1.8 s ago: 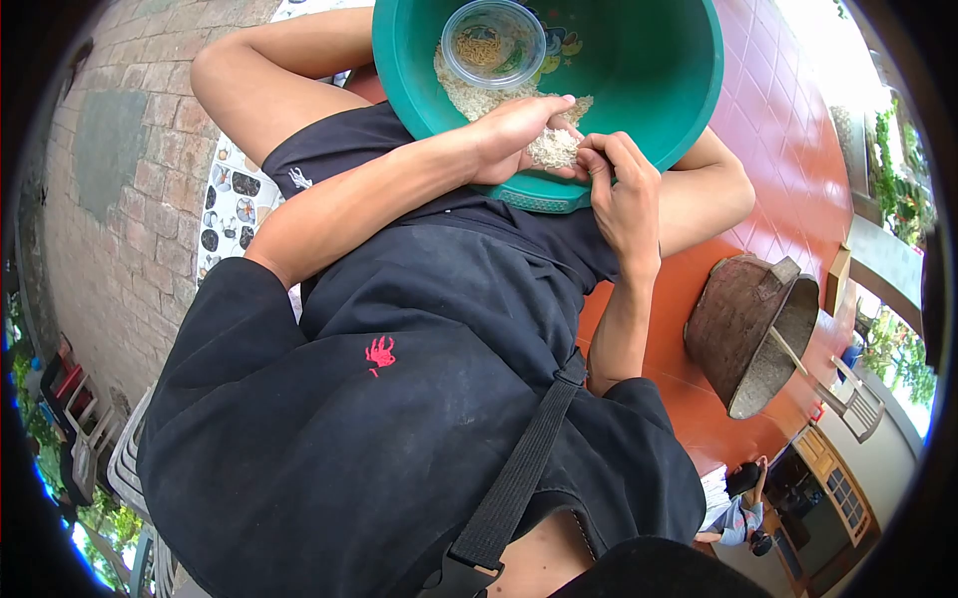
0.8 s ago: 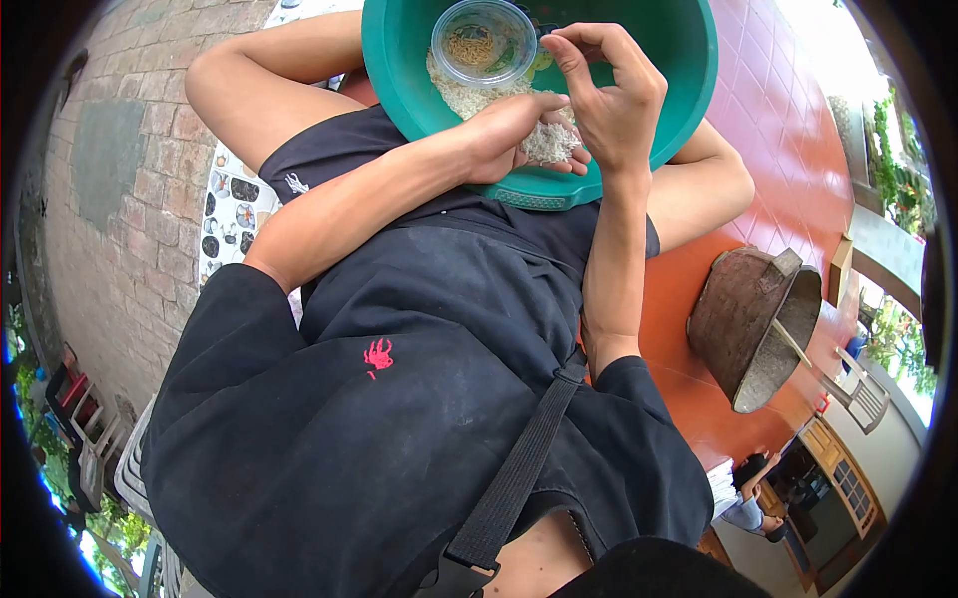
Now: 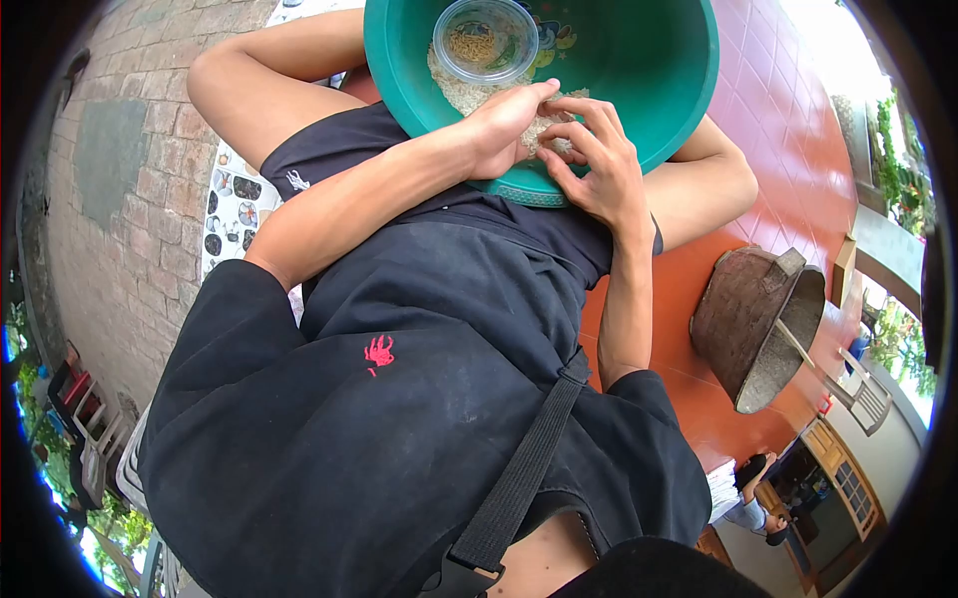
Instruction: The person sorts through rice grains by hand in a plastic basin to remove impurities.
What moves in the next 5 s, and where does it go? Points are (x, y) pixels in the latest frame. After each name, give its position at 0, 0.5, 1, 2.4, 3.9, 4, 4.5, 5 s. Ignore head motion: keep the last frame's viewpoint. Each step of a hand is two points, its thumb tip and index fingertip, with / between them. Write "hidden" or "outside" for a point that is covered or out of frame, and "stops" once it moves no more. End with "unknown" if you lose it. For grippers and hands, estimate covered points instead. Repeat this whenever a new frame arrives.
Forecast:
right hand: (549, 150)/(550, 134) (548, 150)/(549, 135) (542, 150)/(560, 136) (551, 131)/(557, 122) (560, 145)/(564, 135) (561, 142)/(566, 134) (579, 101)/(581, 100) (551, 117)/(556, 110)

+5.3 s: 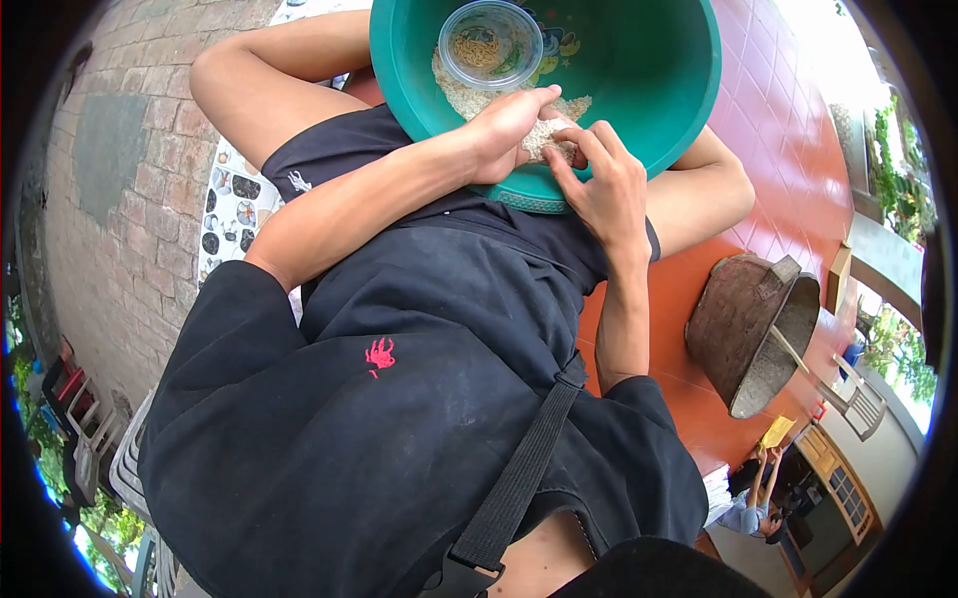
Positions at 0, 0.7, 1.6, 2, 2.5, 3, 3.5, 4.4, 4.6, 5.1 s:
right hand: (552, 152)/(562, 138) (551, 150)/(557, 142) (555, 125)/(559, 119) (560, 60)/(561, 41) (578, 159)/(579, 150) (586, 132)/(589, 128) (565, 133)/(565, 120) stops

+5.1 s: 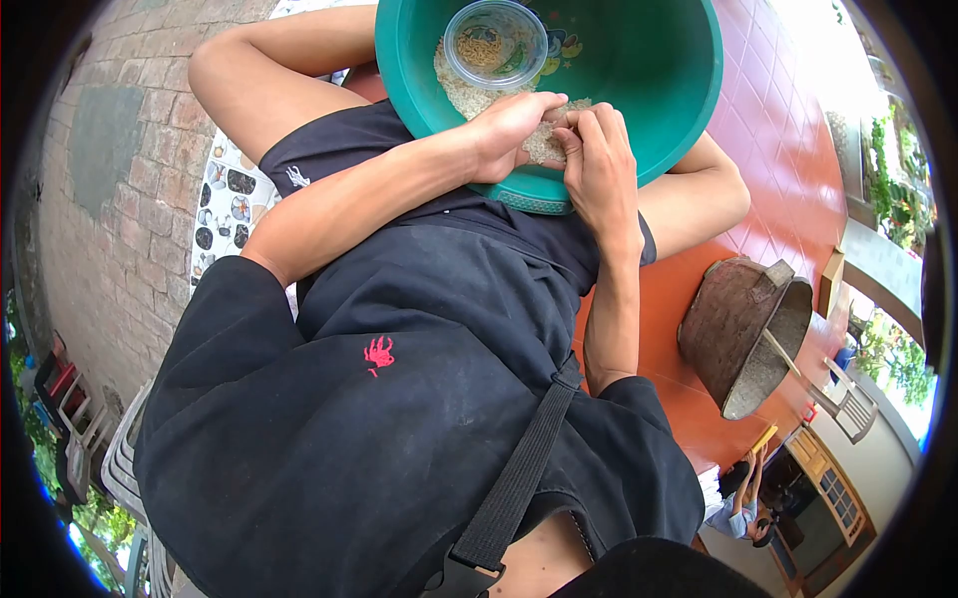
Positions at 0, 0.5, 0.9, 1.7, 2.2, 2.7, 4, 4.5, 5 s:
right hand: (561, 130)/(568, 126) (554, 137)/(561, 130) (572, 129)/(577, 131) (568, 106)/(570, 98) (546, 159)/(551, 148) (554, 151)/(555, 143) (549, 136)/(554, 126) (568, 120)/(573, 111) (573, 104)/(572, 94)

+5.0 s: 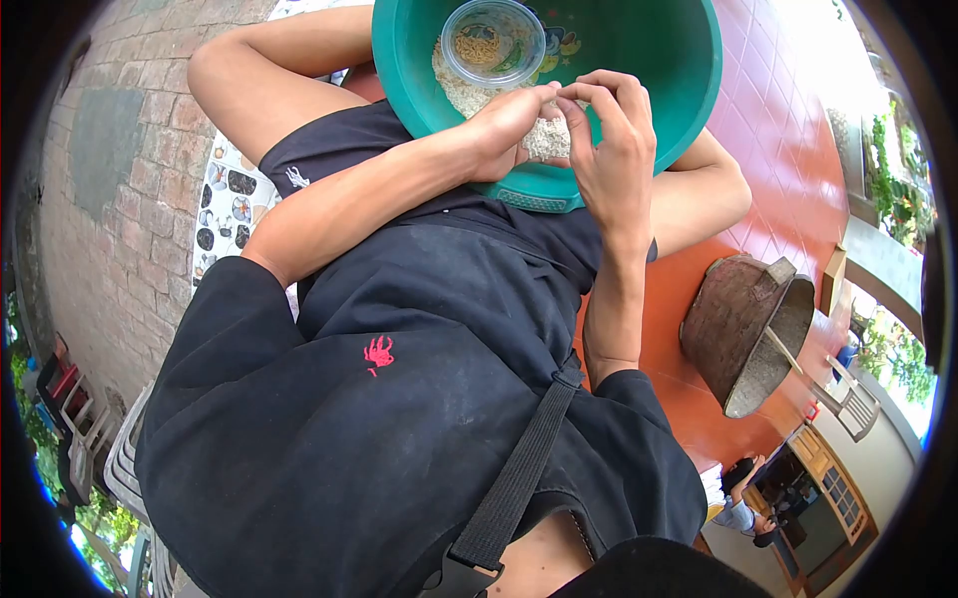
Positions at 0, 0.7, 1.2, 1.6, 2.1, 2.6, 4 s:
right hand: (571, 101)/(571, 91) (540, 130)/(548, 118) (575, 125)/(570, 121) (572, 121)/(565, 112) (552, 82)/(544, 73) (554, 57)/(547, 50) (561, 131)/(564, 119)

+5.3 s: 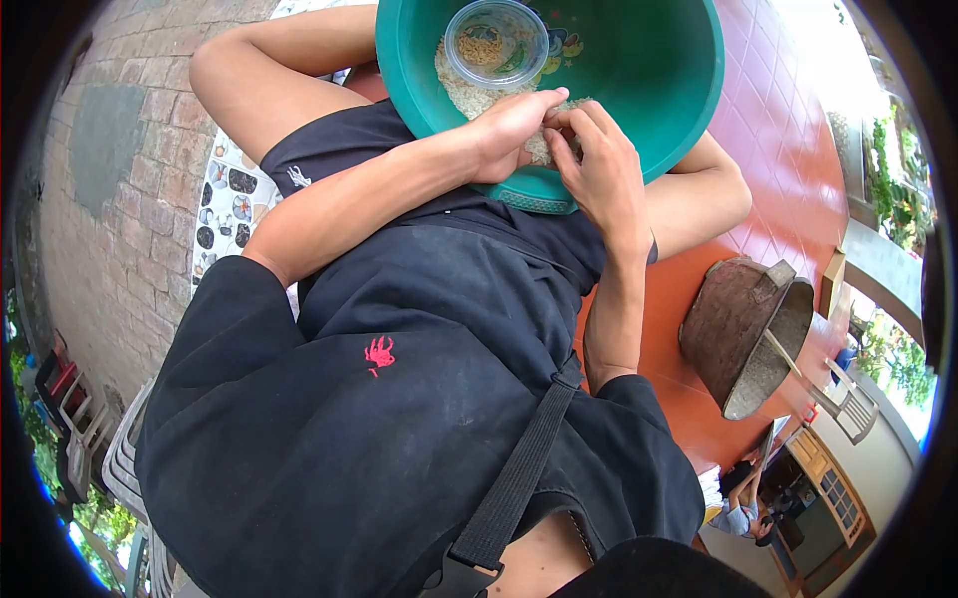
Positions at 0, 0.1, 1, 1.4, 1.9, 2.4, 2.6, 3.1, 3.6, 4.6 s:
right hand: (553, 134)/(555, 125) (556, 131)/(560, 126) (591, 115)/(586, 99) (560, 159)/(563, 146) (568, 150)/(571, 143) (562, 157)/(565, 145) (561, 157)/(562, 145) (575, 145)/(579, 142) (567, 88)/(566, 74) (559, 152)/(561, 147)

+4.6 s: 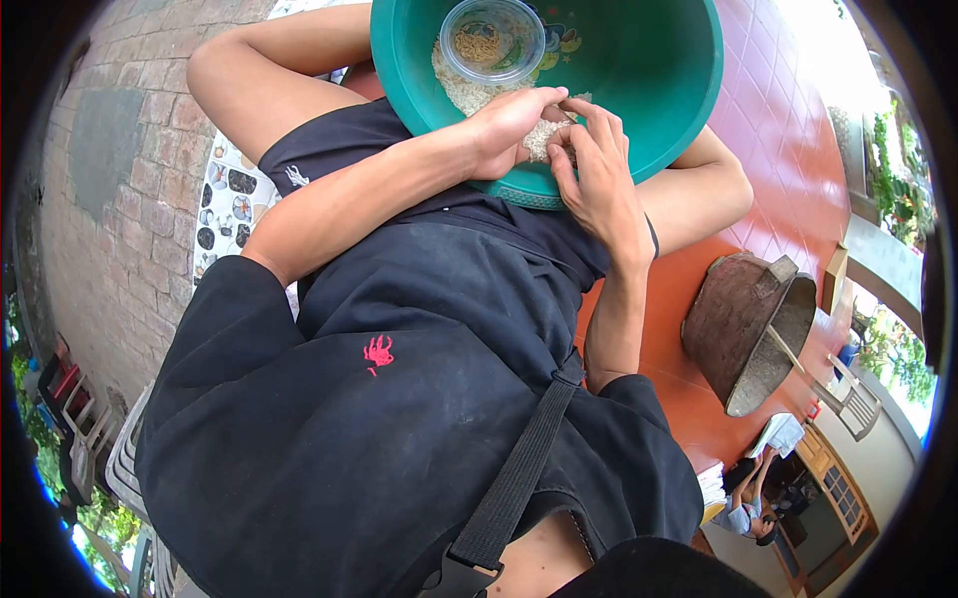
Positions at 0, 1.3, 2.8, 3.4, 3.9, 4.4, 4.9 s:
right hand: (557, 148)/(559, 143) (560, 140)/(559, 124) (560, 47)/(563, 44) (579, 137)/(579, 126) (583, 99)/(589, 92) (569, 142)/(579, 136) (573, 139)/(580, 134)

